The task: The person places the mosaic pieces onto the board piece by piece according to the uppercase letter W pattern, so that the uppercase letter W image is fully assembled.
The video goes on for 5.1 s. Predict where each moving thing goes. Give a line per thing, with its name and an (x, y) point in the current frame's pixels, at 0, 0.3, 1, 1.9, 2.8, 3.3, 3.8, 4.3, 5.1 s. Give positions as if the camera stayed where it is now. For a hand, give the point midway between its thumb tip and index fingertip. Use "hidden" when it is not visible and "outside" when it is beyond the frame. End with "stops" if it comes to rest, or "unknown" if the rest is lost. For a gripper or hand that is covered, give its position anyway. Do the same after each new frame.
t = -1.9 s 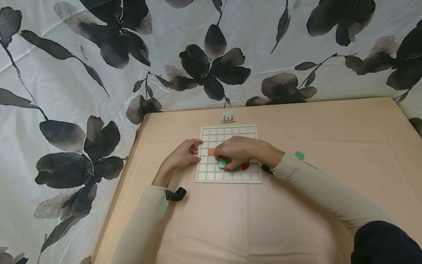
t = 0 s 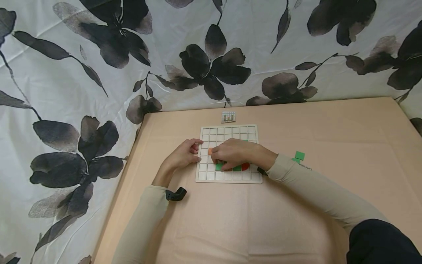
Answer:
red quarter-circle tile: hidden hidden hidden (288, 169) (288, 169) (287, 170) (286, 168) (285, 163) (283, 161)
right hand: (218, 168) (219, 168) (235, 162) (263, 161) (288, 173) (288, 173) (287, 172) (286, 163) (284, 164)

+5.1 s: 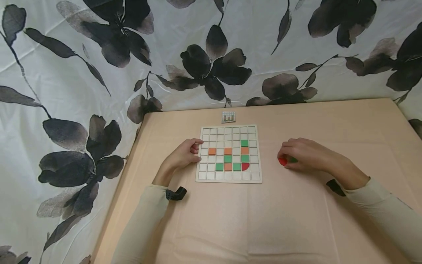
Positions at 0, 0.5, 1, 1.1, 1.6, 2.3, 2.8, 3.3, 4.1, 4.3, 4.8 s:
red quarter-circle tile: (283, 161) (281, 161) (282, 160) (282, 159) (279, 157) (268, 153) (257, 152) (246, 153) (231, 156) (228, 157) (221, 159)
right hand: (284, 164) (282, 164) (283, 162) (284, 162) (280, 159) (268, 156) (256, 154) (245, 154) (229, 158) (226, 159) (220, 162)

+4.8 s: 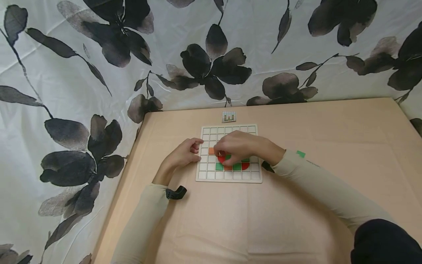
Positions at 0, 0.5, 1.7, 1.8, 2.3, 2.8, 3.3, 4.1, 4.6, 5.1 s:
red quarter-circle tile: (222, 158) (217, 161) (211, 165) stops
right hand: (220, 161) (216, 162) (211, 166) (211, 167) (210, 166) (221, 162) (237, 158) (261, 154) (276, 157) (290, 159)

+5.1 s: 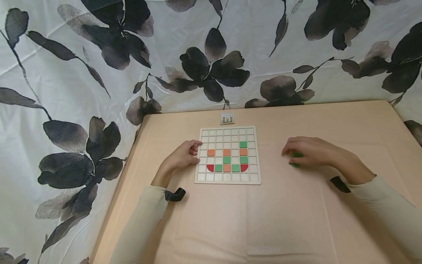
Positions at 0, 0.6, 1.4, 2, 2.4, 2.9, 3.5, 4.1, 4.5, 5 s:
green square tile: (299, 155) (299, 155) (301, 156) (301, 156) (300, 156) (301, 157) (302, 155) (301, 151) (297, 149) (287, 148)
right hand: (287, 160) (298, 160) (302, 159) (302, 159) (302, 158) (303, 159) (303, 157) (302, 154) (298, 152) (289, 150)

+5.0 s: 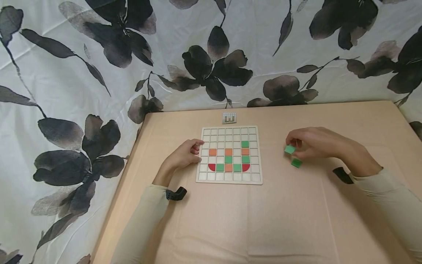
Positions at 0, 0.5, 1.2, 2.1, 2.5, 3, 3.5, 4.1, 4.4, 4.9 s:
green square tile: (290, 149) (281, 149) (265, 147) (248, 148) (241, 149) (230, 153) (221, 157) (216, 158) (214, 159) (212, 160)
right hand: (292, 151) (282, 150) (267, 148) (248, 149) (240, 151) (230, 153) (221, 158) (215, 159) stops

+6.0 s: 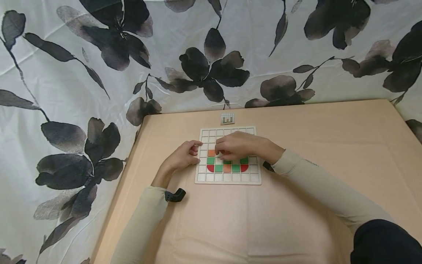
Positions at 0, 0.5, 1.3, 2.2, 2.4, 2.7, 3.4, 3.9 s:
right hand: (218, 158) (235, 154) (258, 155) (286, 162) (290, 164) (294, 165) stops

